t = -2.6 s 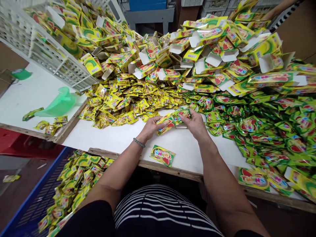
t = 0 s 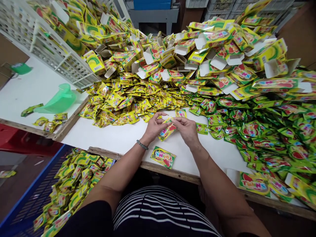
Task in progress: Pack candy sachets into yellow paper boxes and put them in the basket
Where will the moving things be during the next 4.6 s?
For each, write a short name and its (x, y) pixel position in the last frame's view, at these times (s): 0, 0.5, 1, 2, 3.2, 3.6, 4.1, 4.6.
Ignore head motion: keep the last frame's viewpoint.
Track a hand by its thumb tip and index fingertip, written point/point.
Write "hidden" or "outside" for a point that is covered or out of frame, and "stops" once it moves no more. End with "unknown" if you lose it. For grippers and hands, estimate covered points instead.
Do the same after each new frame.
yellow paper candy box: (167, 130) (164, 131) (167, 148) stops
yellow paper candy box: (181, 114) (181, 114) (181, 114) (164, 130) (158, 125) (158, 124) (160, 129) (163, 132)
green candy sachet: hidden hidden hidden (181, 119) (165, 116) (164, 116) hidden hidden
left hand: (173, 124)/(166, 116) (170, 121)/(167, 115) (173, 138)/(173, 132) (170, 130)/(164, 125) (165, 120)/(162, 114) (164, 119)/(161, 114) (169, 125)/(166, 118) (172, 129)/(171, 120)
right hand: (171, 120)/(170, 119) (169, 124)/(167, 120) (176, 121)/(182, 113) (180, 118)/(179, 117) (179, 106)/(176, 105) (169, 108)/(167, 104) (180, 116)/(178, 113) (172, 120)/(172, 118)

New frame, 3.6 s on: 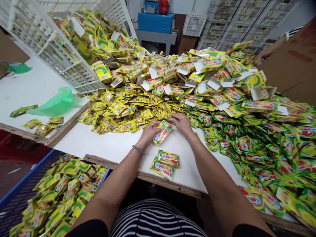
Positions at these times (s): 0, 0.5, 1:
yellow paper candy box: (161, 134) (164, 139) (168, 142)
left hand: (167, 129)/(163, 124) (171, 135)/(168, 128) (175, 139)/(173, 131)
right hand: (170, 118)/(168, 115) (182, 127)/(179, 124) (174, 130)/(174, 128)

